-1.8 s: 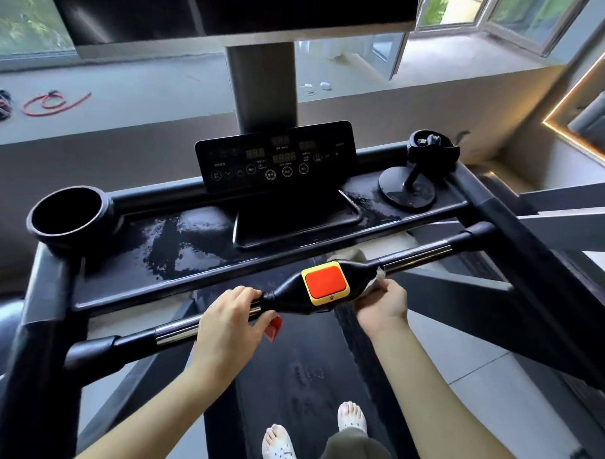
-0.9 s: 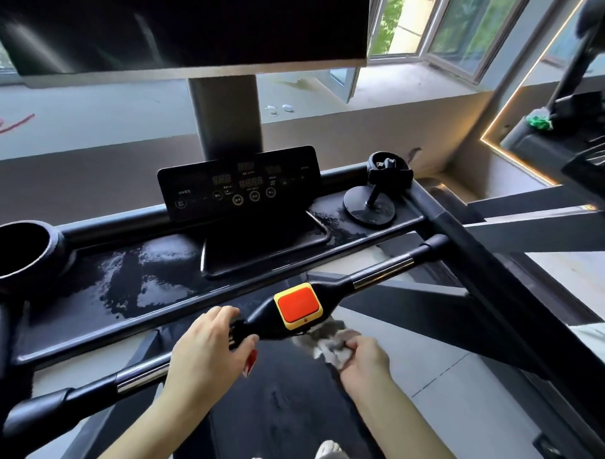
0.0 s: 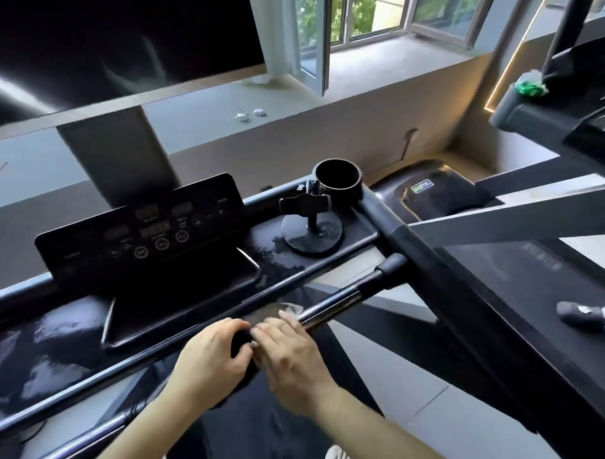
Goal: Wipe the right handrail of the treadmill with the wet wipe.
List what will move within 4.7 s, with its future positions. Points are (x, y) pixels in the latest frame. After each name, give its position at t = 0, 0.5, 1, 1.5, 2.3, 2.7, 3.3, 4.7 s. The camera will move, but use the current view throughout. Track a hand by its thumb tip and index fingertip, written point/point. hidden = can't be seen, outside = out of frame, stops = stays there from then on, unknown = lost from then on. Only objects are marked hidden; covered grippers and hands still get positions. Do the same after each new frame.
white wet wipe: (282, 313) (355, 305) (322, 330) (321, 324) (344, 305) (320, 309) (284, 315) (379, 269)
left hand: (251, 343)/(250, 330) (279, 351)/(257, 333) (279, 351)/(258, 328) (278, 349)/(258, 324) (279, 342)/(268, 330) (275, 341)/(267, 333) (273, 341)/(264, 337) (405, 276)/(387, 284)
right hand: (259, 346)/(253, 331) (334, 311)/(335, 314) (330, 323)/(326, 315) (327, 302)/(328, 312) (350, 287)/(356, 301) (272, 322)/(277, 327) (290, 344)/(282, 319) (455, 284)/(440, 278)

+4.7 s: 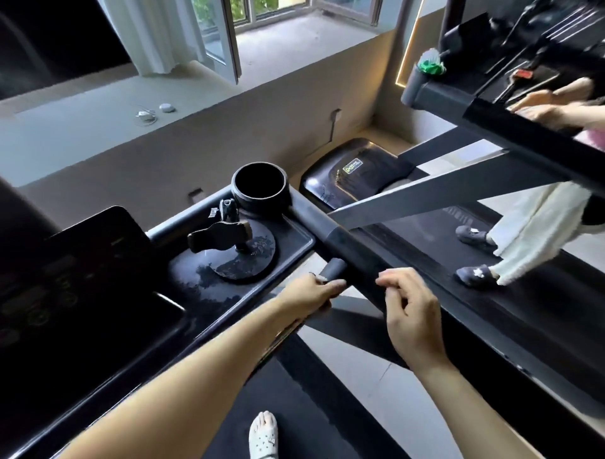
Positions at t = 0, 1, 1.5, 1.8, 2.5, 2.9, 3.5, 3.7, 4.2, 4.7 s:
white wet wipe: (320, 281) (325, 262) (327, 253) (333, 262) (347, 295) (341, 280) (332, 257) (318, 249) (328, 252) (290, 205)
left hand: (347, 282)/(331, 296) (330, 279)/(323, 251) (331, 260)/(325, 263) (321, 264)/(318, 271) (343, 300)/(340, 296) (335, 279)/(327, 274) (335, 280)/(334, 277) (322, 259)/(319, 266) (332, 254)/(329, 256) (285, 202)/(283, 202)
right hand: (394, 286)/(379, 283) (372, 256)/(378, 265) (369, 259)/(377, 261) (372, 260)/(380, 264) (370, 258)/(377, 259) (372, 257)/(379, 257) (371, 260)/(379, 263) stops

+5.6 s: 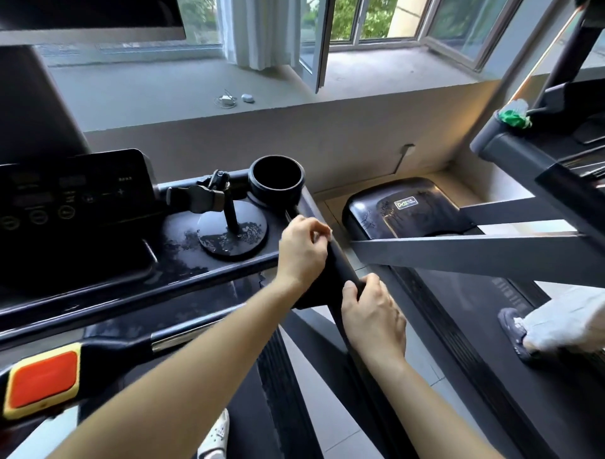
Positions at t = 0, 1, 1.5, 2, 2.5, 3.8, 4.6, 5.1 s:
white wet wipe: (321, 237) (358, 297) (369, 359) (334, 330) (329, 283) (307, 281) (396, 362) (377, 356)
left hand: (319, 237)/(328, 236) (357, 303)/(357, 300) (369, 351)/(367, 364) (332, 320)/(338, 315) (325, 289)/(331, 288) (341, 302)/(354, 297) (400, 361)/(396, 360) (382, 350)/(369, 359)
right hand: (354, 283)/(358, 292) (388, 288)/(363, 290) (388, 286)/(365, 291) (373, 292)/(361, 294) (372, 289)/(364, 294) (414, 318)/(394, 318) (454, 432)/(423, 400) outside/(440, 436)

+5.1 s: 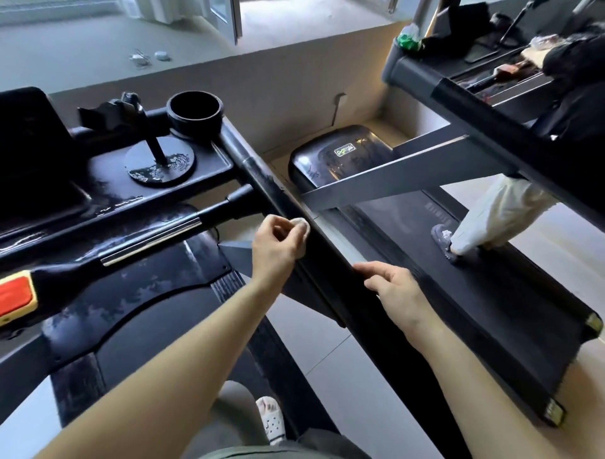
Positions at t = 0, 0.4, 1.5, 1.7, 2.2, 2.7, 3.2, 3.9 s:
white wet wipe: (301, 231) (350, 327) (285, 252) (304, 278) (389, 390) (338, 317) (345, 267) (358, 284)
left hand: (304, 226)/(295, 234) (345, 318)/(345, 314) (284, 245)/(279, 244) (299, 265)/(298, 268) (381, 383)/(386, 375) (333, 305)/(334, 307) (344, 265)/(340, 270) (354, 282)/(355, 278)
right hand: (371, 282)/(350, 270) (373, 299)/(363, 287) (370, 294)/(366, 295) (372, 294)/(366, 296) (426, 358)/(415, 356) (427, 363)/(422, 369) (425, 362)/(421, 366) (426, 364)/(420, 374)

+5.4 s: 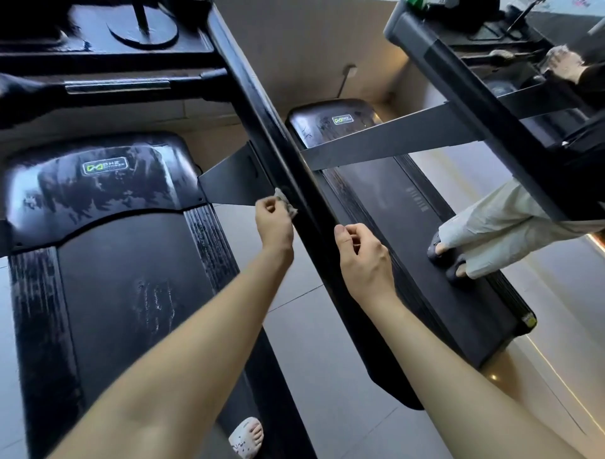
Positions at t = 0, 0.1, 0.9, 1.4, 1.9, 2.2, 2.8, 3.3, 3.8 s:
white wet wipe: (285, 203) (299, 230) (335, 310) (320, 285) (316, 263) (347, 325) (387, 309) (376, 262) (353, 268)
left hand: (280, 197)/(283, 203) (292, 220)/(296, 228) (339, 314)/(344, 313) (324, 284)/(330, 295) (313, 250)/(317, 266) (349, 308)/(348, 319) (385, 305)/(372, 304) (377, 259)/(358, 262) (351, 264)/(345, 269)
right hand: (340, 225)/(338, 239) (340, 225)/(339, 238) (347, 226)/(340, 243) (385, 301)/(373, 308) (385, 295)/(377, 310) (384, 296)/(378, 313) (410, 292)/(388, 308) (411, 290)/(387, 306) (433, 290)/(392, 305)

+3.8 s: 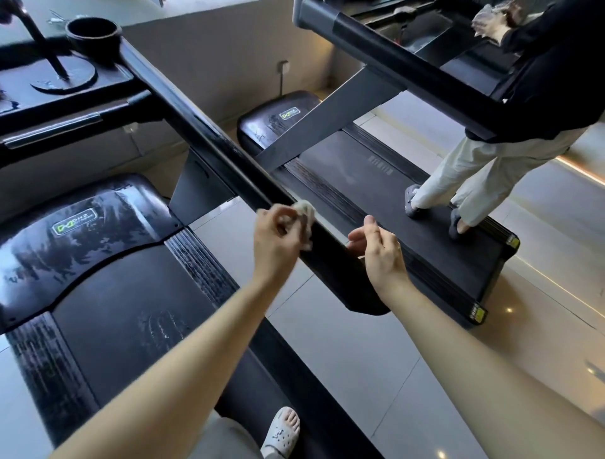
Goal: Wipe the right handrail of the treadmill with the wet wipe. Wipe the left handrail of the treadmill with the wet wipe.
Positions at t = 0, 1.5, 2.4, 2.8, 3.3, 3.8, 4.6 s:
white wet wipe: (303, 221) (321, 288) (368, 286) (395, 302) (389, 316) (374, 297) (382, 321)
left hand: (300, 218)/(297, 224) (323, 296)/(323, 286) (363, 277)/(355, 282) (394, 304)/(397, 302) (364, 304)/(369, 271) (363, 302)/(367, 269) (359, 311)/(374, 269)
right hand: (369, 214)/(347, 242) (366, 220)/(353, 244) (404, 290)/(387, 289) (386, 316)/(413, 292) (391, 311)/(383, 325) (375, 286)/(361, 304) (382, 321)/(366, 325)

